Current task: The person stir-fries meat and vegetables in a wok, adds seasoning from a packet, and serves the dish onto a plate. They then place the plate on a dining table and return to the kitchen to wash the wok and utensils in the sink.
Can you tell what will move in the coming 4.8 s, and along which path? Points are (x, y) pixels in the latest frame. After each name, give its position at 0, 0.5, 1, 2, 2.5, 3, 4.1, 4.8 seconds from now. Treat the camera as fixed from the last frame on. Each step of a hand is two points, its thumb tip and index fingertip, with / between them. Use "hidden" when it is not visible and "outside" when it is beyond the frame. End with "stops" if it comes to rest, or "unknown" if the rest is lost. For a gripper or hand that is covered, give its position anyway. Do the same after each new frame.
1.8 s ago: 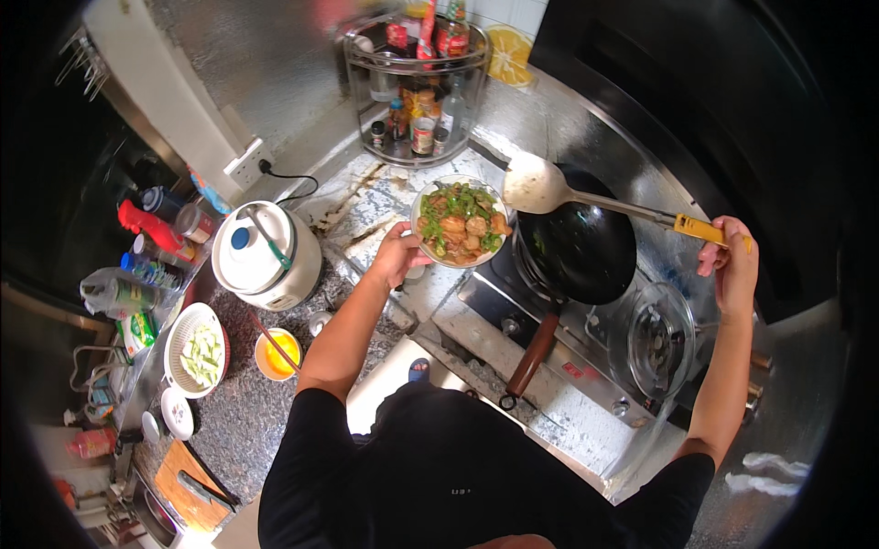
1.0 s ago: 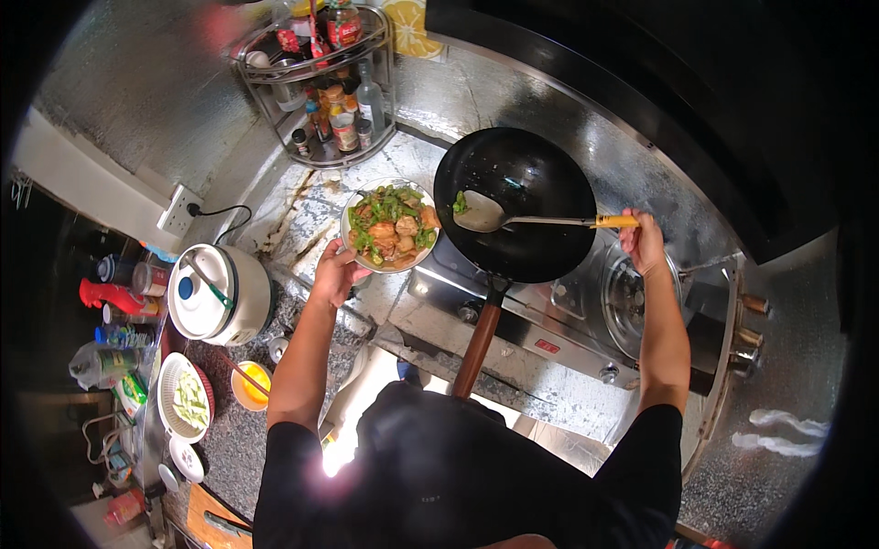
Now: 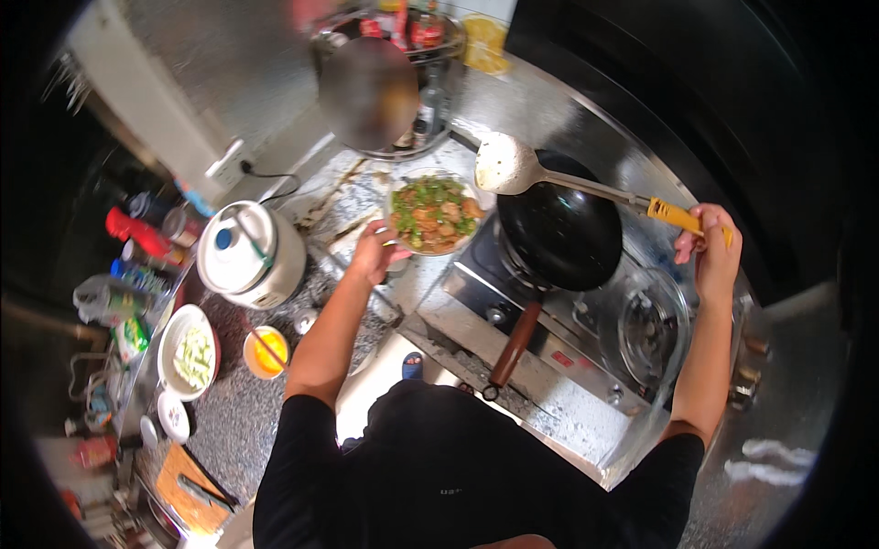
white plate of stir-fried meat and peppers: (433, 214) (434, 218) (428, 211) (408, 205) (421, 266) (332, 440) outside outside
metal spatula with yellow handle: (591, 188) (605, 244) (606, 238) (498, 218) (606, 264) (587, 273) hidden hidden
left hand: (394, 231)/(393, 222) (394, 232)/(395, 226) (391, 225)/(392, 218) (370, 230)/(367, 221) (381, 308)/(377, 296) (325, 482)/(315, 469) outside outside
right hand: (709, 213)/(692, 216) (682, 222)/(672, 233) (678, 241)/(667, 244) (613, 298)/(607, 291) (668, 281)/(656, 278) (570, 353)/(566, 347) (325, 501)/(329, 497) (266, 548)/(268, 546)

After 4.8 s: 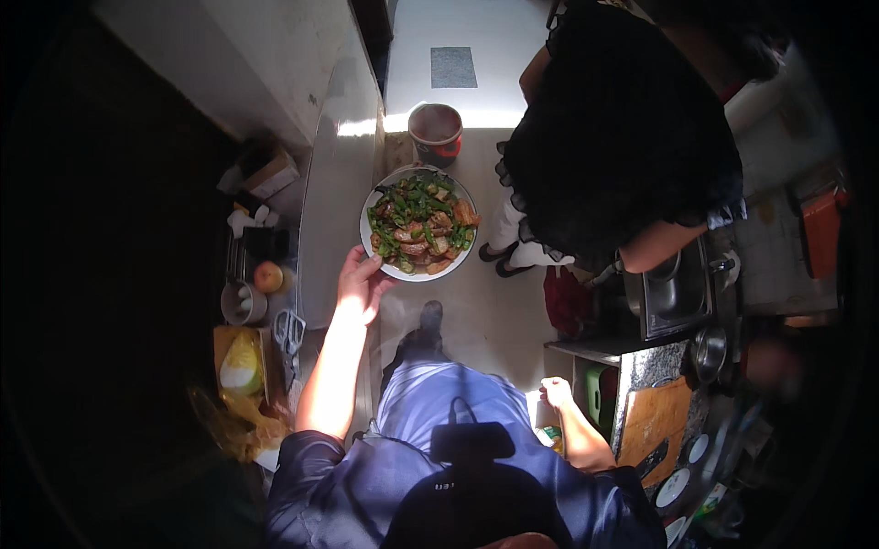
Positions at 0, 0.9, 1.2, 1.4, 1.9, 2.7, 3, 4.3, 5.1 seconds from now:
white plate of stir-fried meat and peppers: (419, 224) (446, 13) outside outside outside outside outside outside hidden
left hand: (376, 259)/(376, 249) (406, 60)/(406, 59) (436, 24)/(436, 25) (460, 3)/(460, 4) outside outside (563, 2)/(562, 3) (565, 23)/(568, 26) (563, 42)/(560, 48)
right hand: (542, 386)/(541, 389) (569, 237)/(567, 243) (560, 204)/(558, 211) (563, 182)/(562, 189) (567, 105)/(566, 112) (572, 51)/(569, 55) (576, 45)/(573, 48) (457, 32)/(455, 36) (450, 73)/(448, 76)

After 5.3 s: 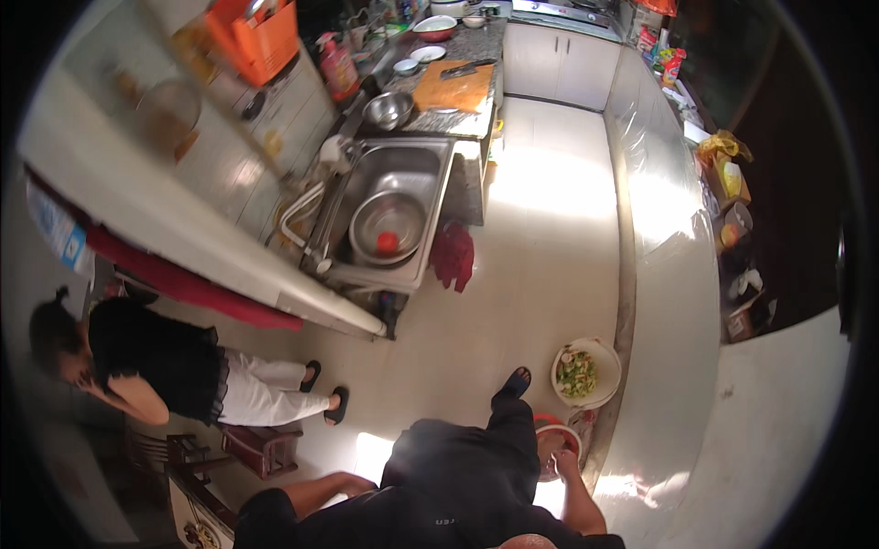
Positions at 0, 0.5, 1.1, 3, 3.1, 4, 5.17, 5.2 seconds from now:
metal spatula with yellow handle: hidden hidden outside outside outside (555, 57) outside outside
black wok with wooden handle: hidden outside outside outside outside (557, 57) outside outside
left hand: (375, 501)/(381, 498) (461, 349)/(457, 352) (531, 116)/(529, 121) (559, 2)/(557, 4) (564, 7)/(563, 9) (605, 99)/(607, 103) (541, 21)/(540, 22) (540, 16)/(539, 17)
right hand: (554, 451)/(552, 454) (625, 224)/(623, 228) (618, 178)/(618, 181) (562, 38)/(563, 41) (560, 41)/(560, 44) (530, 100)/(530, 103) (590, 81)/(591, 85) (590, 78)/(592, 83)

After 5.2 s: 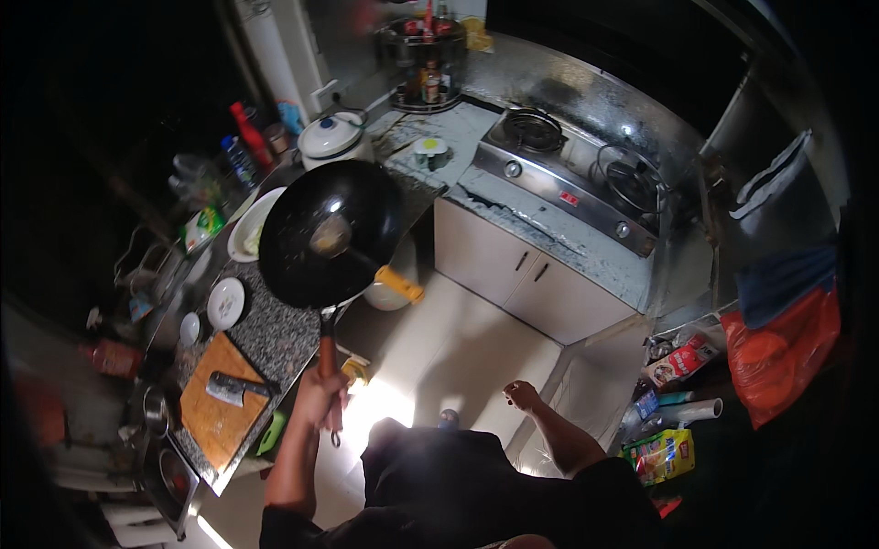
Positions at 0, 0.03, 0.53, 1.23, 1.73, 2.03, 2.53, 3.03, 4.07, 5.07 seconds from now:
metal spatula with yellow handle: (364, 259) (391, 238) (550, 113) (564, 124) stops
black wok with wooden handle: (331, 233) (359, 212) (529, 103) (545, 111) stops
left hand: (343, 386)/(340, 387) (362, 357)/(358, 359) (526, 163)/(524, 166) (562, 158)/(552, 172) (396, 366)/(399, 373) (417, 513)/(426, 515) (423, 532)/(428, 532) outside (283, 543)/(285, 544) (285, 531)/(288, 532)
right hand: (502, 394)/(503, 397) (509, 386)/(510, 390) (544, 361)/(540, 367) (572, 318)/(570, 322) (521, 305)/(526, 308) (427, 335)/(430, 336) (343, 418)/(347, 413) (275, 475)/(277, 472) (377, 481)/(381, 477) (371, 440)/(376, 442)

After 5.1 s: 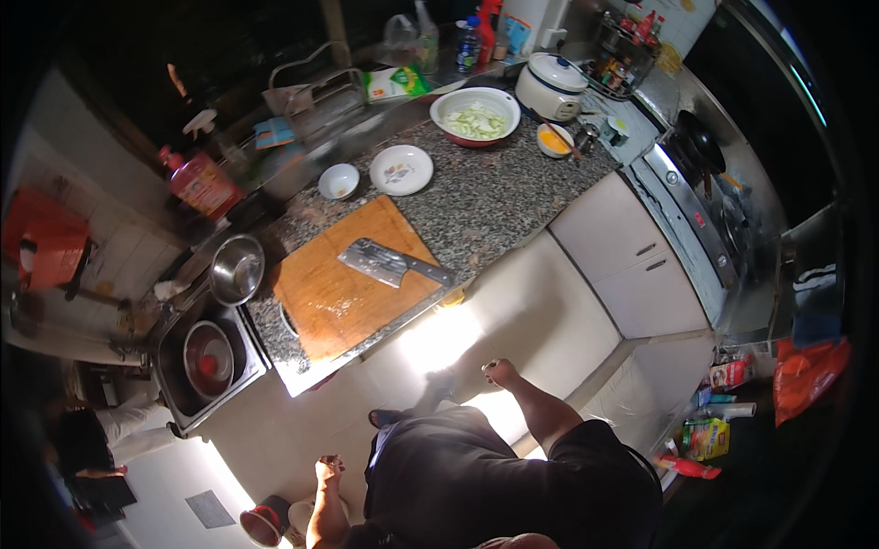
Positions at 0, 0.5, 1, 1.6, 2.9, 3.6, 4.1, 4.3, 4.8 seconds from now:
large steel basin: (207, 360) (207, 360) (207, 360) (221, 356) (336, 333) (479, 214) (488, 196) stops
left hand: (337, 457)/(338, 458) (337, 475)/(338, 475) (247, 449)/(248, 448) (219, 384)/(220, 382) (281, 364)/(278, 355) (428, 228)/(425, 222) (416, 199)/(402, 195) (588, 194)/(582, 192) (675, 218)/(667, 218)
right hand: (483, 368)/(486, 372) (449, 375)/(454, 381) (245, 358)/(254, 349) (251, 351)/(255, 349) (395, 352)/(395, 351) (511, 249)/(508, 250) (553, 253)/(545, 254) (612, 271)/(605, 275) (666, 287)/(659, 291)

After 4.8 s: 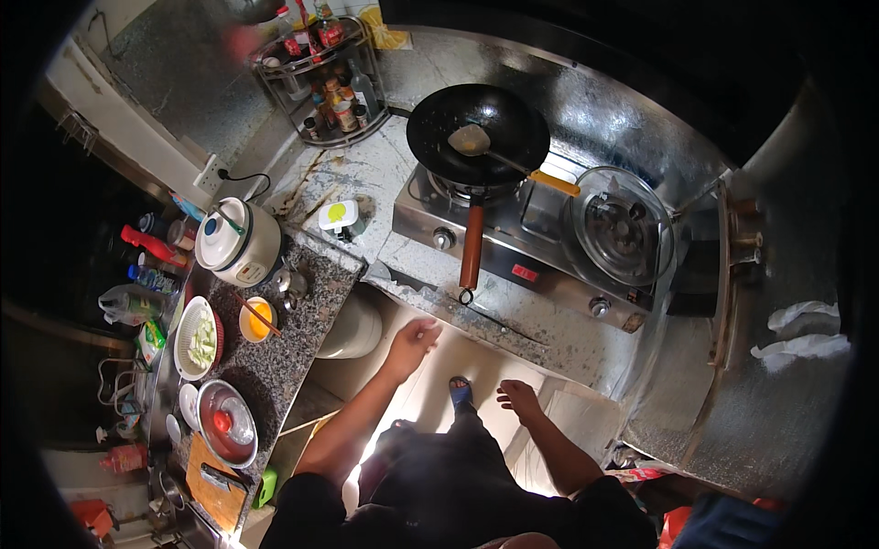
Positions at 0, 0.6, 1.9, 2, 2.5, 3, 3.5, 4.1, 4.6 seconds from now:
metal spatula with yellow handle: (511, 163) (511, 163) (401, 258) (361, 284) (220, 416) (196, 504) (195, 536) outside (201, 542)
black wok with wooden handle: (478, 136) (478, 136) (335, 228) (294, 258) (169, 404) (169, 489) (178, 530) outside (187, 538)
left hand: (437, 331)/(435, 325) (366, 421)/(368, 423) (403, 411)/(398, 411) (378, 438)/(373, 438) (281, 531)/(279, 525) outside outside outside outside
right hand: (503, 384)/(500, 386) (483, 359)/(484, 361) (477, 301)/(475, 261) (437, 334)/(427, 295) (264, 469)/(248, 443) (217, 534)/(199, 521) outside outside (167, 518)/(164, 503)

